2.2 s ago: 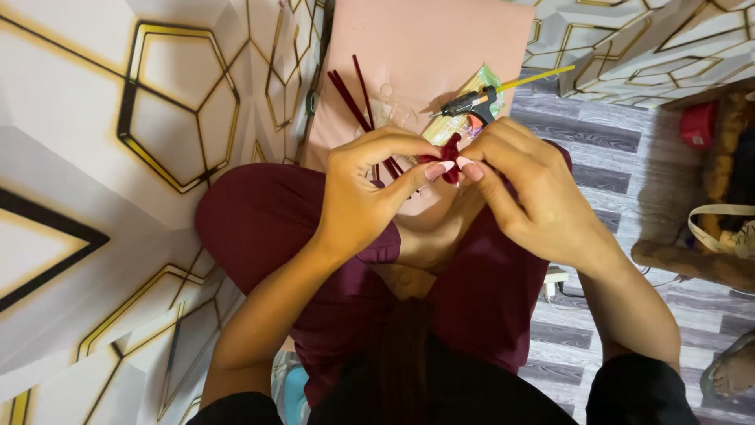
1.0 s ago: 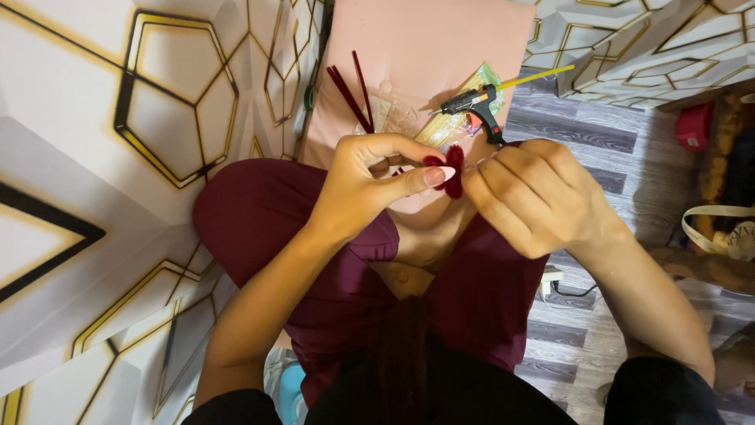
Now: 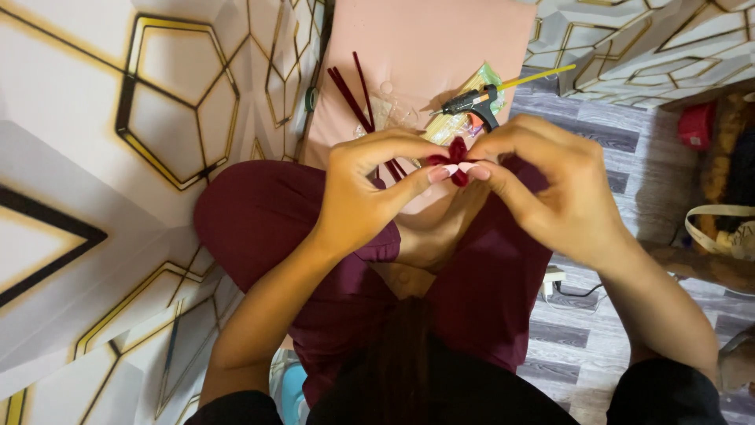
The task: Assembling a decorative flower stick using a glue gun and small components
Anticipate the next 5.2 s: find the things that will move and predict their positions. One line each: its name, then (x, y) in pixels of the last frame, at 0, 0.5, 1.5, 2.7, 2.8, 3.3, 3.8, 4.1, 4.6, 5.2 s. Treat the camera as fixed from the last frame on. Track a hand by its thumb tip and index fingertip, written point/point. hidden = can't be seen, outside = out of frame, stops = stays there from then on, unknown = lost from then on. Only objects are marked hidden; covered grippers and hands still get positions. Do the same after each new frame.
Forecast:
dark red pipe cleaner flower: (457, 162) (459, 157) (448, 158) (459, 178) (458, 175) (437, 132) (432, 139) (426, 132) (428, 134) (432, 138)
left hand: (447, 172)/(448, 154) (453, 173)/(450, 156) (447, 172)/(441, 150) (456, 191)/(453, 175) (453, 188)/(450, 170) (427, 136)/(429, 121) (431, 146)/(425, 130) (432, 144)/(424, 126) (426, 145)/(420, 128) (426, 148)/(422, 133)
right hand: (472, 167)/(471, 159) (481, 159)/(480, 157) (506, 152)/(495, 124) (489, 180)/(485, 171) (485, 180)/(480, 159) (454, 152)/(450, 150) (455, 137)/(461, 148) (444, 128)/(450, 143) (463, 156)/(451, 131) (462, 151)/(462, 144)

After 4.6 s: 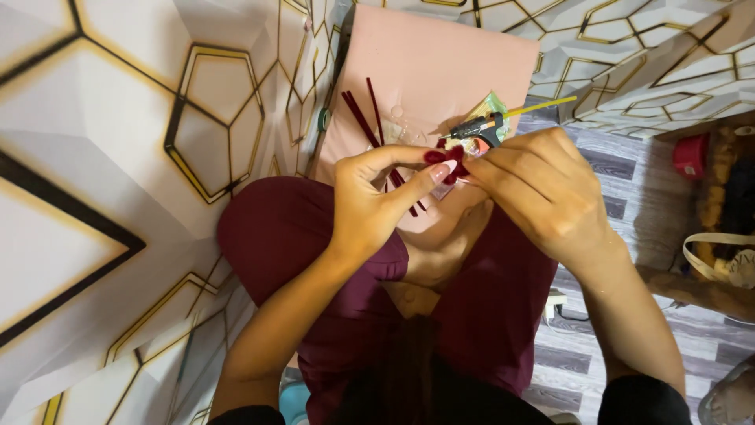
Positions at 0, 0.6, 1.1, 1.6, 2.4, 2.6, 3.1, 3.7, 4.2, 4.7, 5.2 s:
dark red pipe cleaner flower: (448, 161) (452, 164) (445, 155) (423, 143) (438, 152) (434, 148) (429, 140) (444, 160) (448, 158) (449, 158) (444, 153)
left hand: (445, 171)/(440, 155) (445, 173)/(441, 159) (441, 164)/(435, 146) (417, 152)/(412, 140) (424, 156)/(423, 145) (424, 152)/(425, 139) (416, 148)/(414, 130) (419, 148)/(430, 132) (443, 165)/(435, 150) (446, 168)/(444, 151) (445, 166)/(439, 147)
right hand: (483, 182)/(471, 159) (482, 178)/(481, 171) (477, 163)/(477, 159) (443, 147)/(453, 163) (446, 139)/(455, 140) (443, 134)/(451, 142) (441, 158)/(445, 158) (483, 177)/(469, 165) (476, 179)/(469, 177) (479, 211)/(471, 175) (469, 161)/(473, 163)

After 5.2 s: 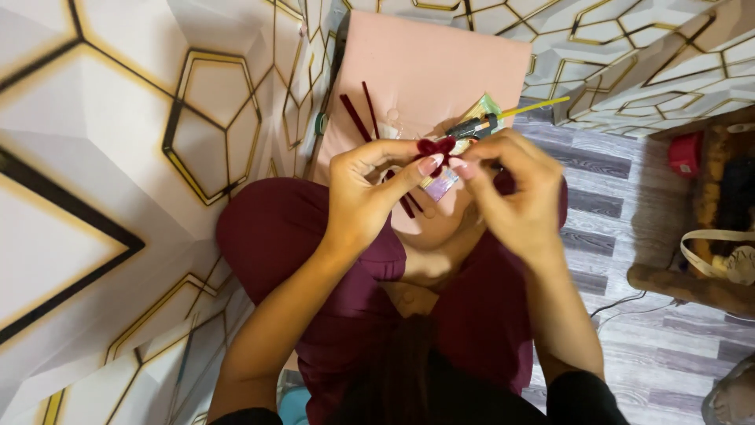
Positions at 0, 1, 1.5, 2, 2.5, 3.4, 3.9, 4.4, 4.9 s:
dark red pipe cleaner flower: (436, 152) (439, 160) (448, 176) (450, 168) (445, 154) (444, 156) (445, 164) (445, 164) (455, 188)
left hand: (438, 164)/(432, 146) (434, 166)/(435, 150) (445, 177)/(443, 167) (443, 176)/(444, 160) (439, 166)/(439, 155) (438, 159)/(440, 152) (445, 166)/(448, 159) (444, 167)/(445, 162) (452, 188)/(456, 180)
right hand: (461, 159)/(465, 161) (468, 164)/(460, 150) (476, 190)/(473, 176) (482, 178)/(475, 167) (453, 158)/(466, 150) (465, 156)/(471, 162) (450, 154)/(457, 145) (468, 153)/(468, 133) (484, 193)/(478, 185)

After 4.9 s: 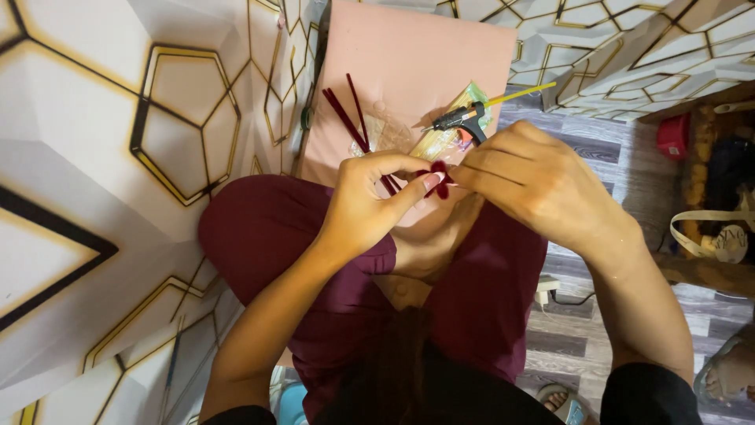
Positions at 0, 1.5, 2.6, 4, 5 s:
dark red pipe cleaner flower: (438, 179) (417, 148) (422, 150) (442, 182) (449, 195)
left hand: (435, 179)/(438, 171) (419, 159)/(419, 143) (419, 155)/(420, 157) (441, 186)/(439, 178) (453, 206)/(445, 202)
right hand: (465, 184)/(460, 175) (431, 144)/(438, 143) (435, 169)/(434, 161) (499, 188)/(486, 167) (461, 216)/(456, 204)

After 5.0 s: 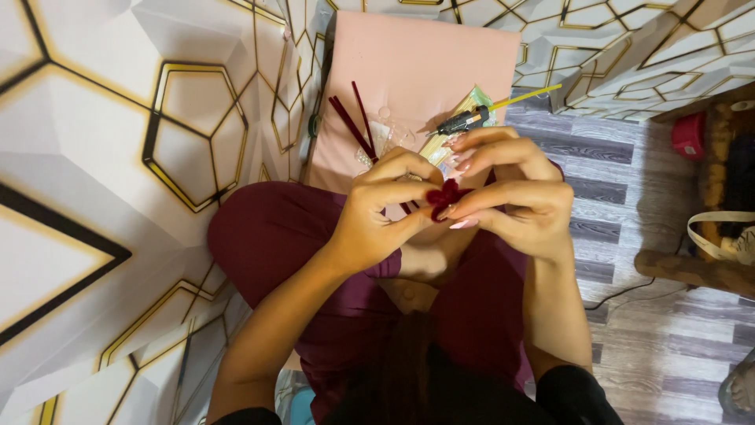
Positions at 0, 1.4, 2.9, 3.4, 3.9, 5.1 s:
dark red pipe cleaner flower: (447, 198) (443, 207) (451, 206) (449, 205) (452, 219) (443, 199)
left hand: (452, 210)/(444, 206) (438, 198)/(436, 204) (431, 193)/(438, 199) (434, 194)/(435, 197) (449, 223)/(446, 217) (430, 193)/(422, 202)
right hand: (459, 220)/(454, 207) (453, 226)/(460, 208) (466, 213)/(472, 203) (471, 215)/(475, 203) (470, 244)/(470, 226) (461, 210)/(469, 204)

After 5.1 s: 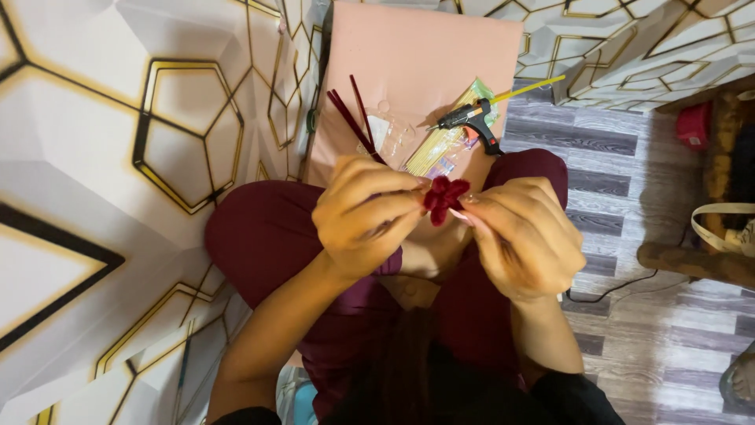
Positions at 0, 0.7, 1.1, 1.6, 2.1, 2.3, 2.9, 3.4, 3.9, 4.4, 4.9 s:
dark red pipe cleaner flower: (444, 198) (455, 208) (456, 210) (454, 203) (444, 208) (444, 209) (455, 205) (454, 209) (441, 200) (433, 203) (437, 196)
left hand: (430, 193)/(422, 202) (449, 209)/(443, 204) (453, 215)/(451, 205) (442, 204)/(442, 205) (439, 202)/(433, 201) (441, 198)/(432, 205) (446, 215)/(449, 207) (441, 204)/(442, 204) (436, 193)/(437, 188) (431, 192)/(436, 191) (432, 194)/(431, 193)
right hand: (462, 210)/(471, 203) (466, 227)/(468, 217) (465, 227)/(470, 220) (461, 225)/(462, 213) (470, 235)/(478, 209) (446, 230)/(458, 216) (455, 224)/(460, 223) (458, 232)/(454, 221) (459, 231)/(470, 212) (448, 214)/(440, 205) (445, 215)/(447, 206)

